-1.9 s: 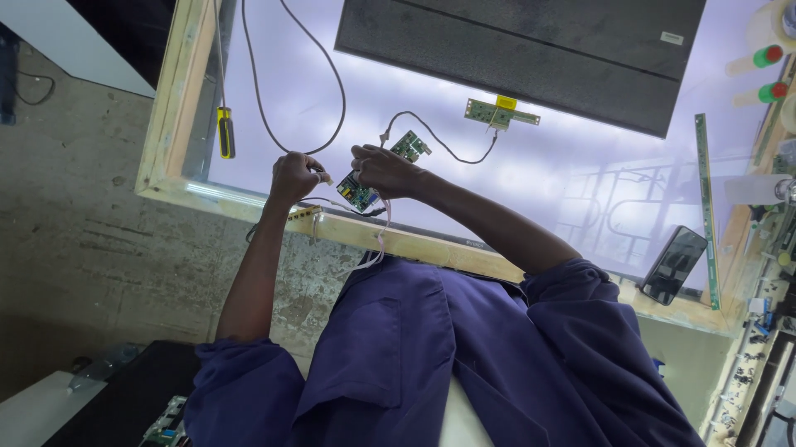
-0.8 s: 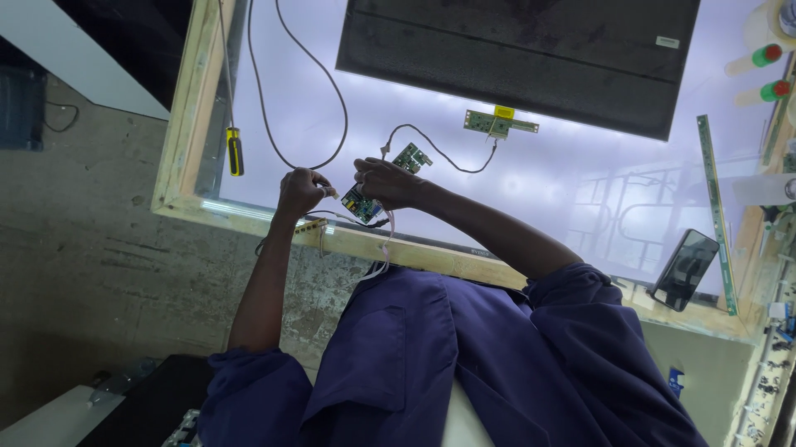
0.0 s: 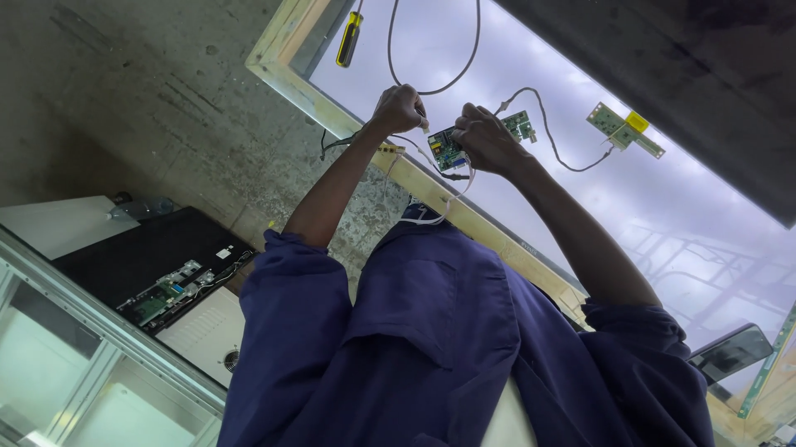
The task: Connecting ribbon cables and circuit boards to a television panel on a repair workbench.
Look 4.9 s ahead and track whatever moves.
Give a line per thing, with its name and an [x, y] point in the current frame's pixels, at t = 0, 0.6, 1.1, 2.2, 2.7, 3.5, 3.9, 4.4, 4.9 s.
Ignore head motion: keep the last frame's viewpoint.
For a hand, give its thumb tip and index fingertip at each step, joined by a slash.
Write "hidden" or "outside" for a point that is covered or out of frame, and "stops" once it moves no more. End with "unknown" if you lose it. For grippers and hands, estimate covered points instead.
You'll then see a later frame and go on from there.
yellow button strip with ribbon cable: [388, 148] [388, 148] [388, 148] [388, 148] [388, 148] [388, 148] [388, 148] [392, 169] [438, 173]
left hand: [430, 125]/[428, 122] [431, 126]/[428, 124] [430, 126]/[428, 124] [436, 133]/[428, 129] [429, 132]/[429, 129] [362, 100]/[364, 95] [353, 164]/[363, 166] [404, 194]/[398, 184] [447, 208]/[447, 195]
right hand: [454, 144]/[458, 145] [456, 142]/[460, 144] [457, 143]/[459, 145] [443, 146]/[460, 146] [459, 142]/[458, 143] [463, 143]/[460, 140] [479, 137]/[467, 130] [491, 202]/[481, 191] [461, 190]/[449, 181]

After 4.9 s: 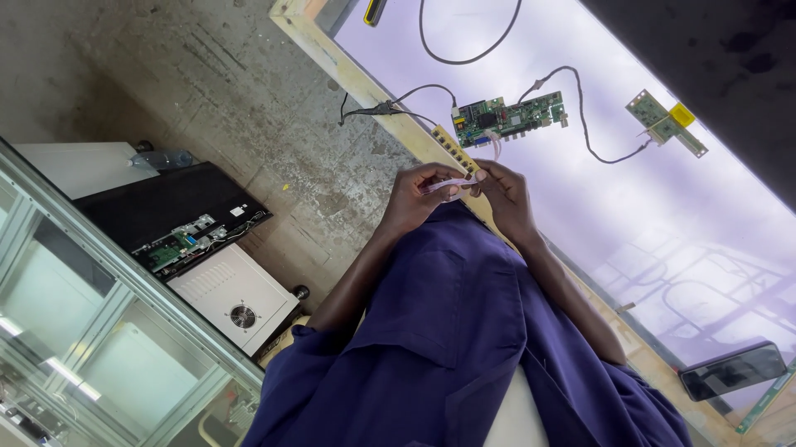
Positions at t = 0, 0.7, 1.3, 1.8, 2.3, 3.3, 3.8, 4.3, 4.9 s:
yellow button strip with ribbon cable: [455, 150] [436, 143] [459, 158] [469, 179] [474, 176] [475, 175] [479, 173] [477, 173] [462, 177]
left hand: [460, 188]/[462, 174] [442, 174]/[444, 166] [461, 187]/[465, 181] [447, 156]/[468, 156] [448, 146]/[458, 162] [453, 157]/[460, 169] [455, 154]/[464, 165] [455, 156]/[463, 167] [444, 154]/[450, 166]
right hand: [477, 170]/[466, 160] [515, 184]/[504, 178] [491, 180]/[487, 159] [486, 191]/[483, 180] [491, 186]/[488, 176] [495, 187]/[492, 175] [498, 186]/[495, 174] stops

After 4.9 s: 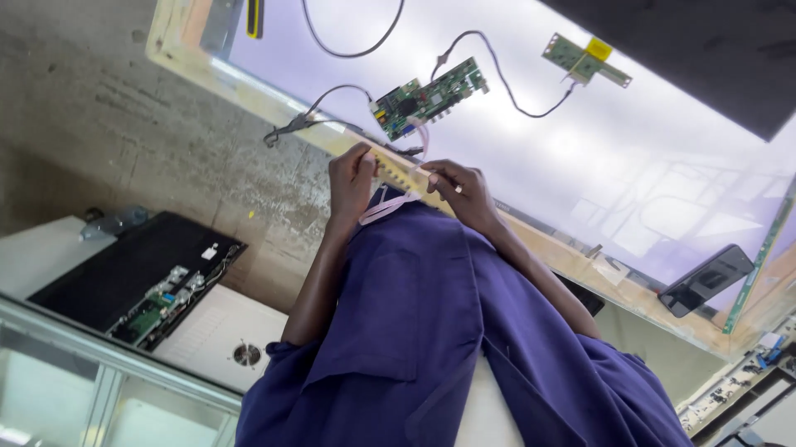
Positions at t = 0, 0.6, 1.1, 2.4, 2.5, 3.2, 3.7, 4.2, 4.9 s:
yellow button strip with ribbon cable: [398, 174] [370, 178] [371, 176] [371, 175] [371, 175] [372, 175] [369, 177] [371, 174] [376, 155]
left hand: [368, 159]/[378, 170] [356, 155]/[360, 165] [363, 151]/[364, 163] [363, 150]/[366, 163] [363, 150]/[365, 163] [364, 150]/[366, 163] [359, 150]/[362, 162] [362, 149]/[368, 162] [365, 120]/[372, 147]
right hand: [431, 174]/[424, 167] [503, 156]/[494, 154] [504, 155]/[496, 156] [505, 158]/[496, 158] [504, 157]/[496, 159] [504, 158]/[495, 158] [504, 157]/[495, 156] [505, 151]/[496, 153] [495, 141]/[487, 143]

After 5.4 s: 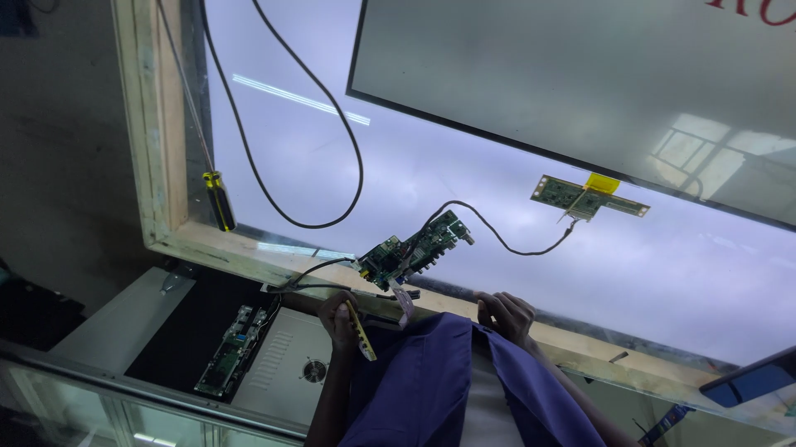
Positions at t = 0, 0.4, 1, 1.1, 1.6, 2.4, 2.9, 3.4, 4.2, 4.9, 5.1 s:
yellow button strip with ribbon cable: [359, 330] [363, 331] [360, 331] [360, 329] [359, 331] [359, 332] [361, 334] [360, 333] [358, 331] [384, 357] [417, 374]
left hand: [343, 300]/[355, 315] [352, 300]/[359, 315] [355, 305]/[359, 319] [353, 306]/[358, 319] [350, 305]/[354, 317] [345, 301]/[354, 315] [345, 302]/[355, 316] [345, 302]/[353, 317] [345, 295]/[352, 309] [355, 341]/[367, 352] [391, 364]/[387, 376]
right hand: [479, 303]/[472, 302] [487, 301]/[480, 298] [489, 306]/[484, 303] [490, 307]/[483, 303] [487, 305]/[481, 302] [486, 306]/[480, 306] [487, 306]/[480, 307] [487, 305]/[478, 305] [485, 304]/[478, 305] [481, 328]/[474, 329] [443, 378]/[432, 357]

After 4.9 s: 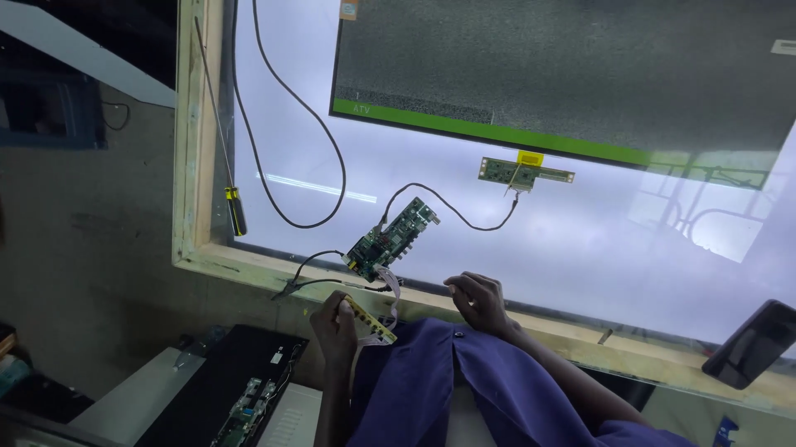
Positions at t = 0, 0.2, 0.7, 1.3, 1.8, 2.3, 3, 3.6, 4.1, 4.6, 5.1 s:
yellow button strip with ribbon cable: [369, 320] [397, 326] [414, 322] [417, 324] [417, 318] [417, 317] [416, 314] [418, 314] stops
left hand: [343, 305]/[354, 317] [372, 315]/[370, 328] [409, 315]/[414, 320] [410, 317]/[415, 324] [411, 312]/[417, 318] stops
right hand: [451, 284]/[446, 287] [415, 315]/[406, 303] [418, 329]/[430, 343] [418, 332]/[428, 341] [422, 326]/[429, 339] [421, 326]/[433, 339] [419, 325]/[426, 337] [423, 324]/[430, 338] [427, 328]/[434, 341] stops

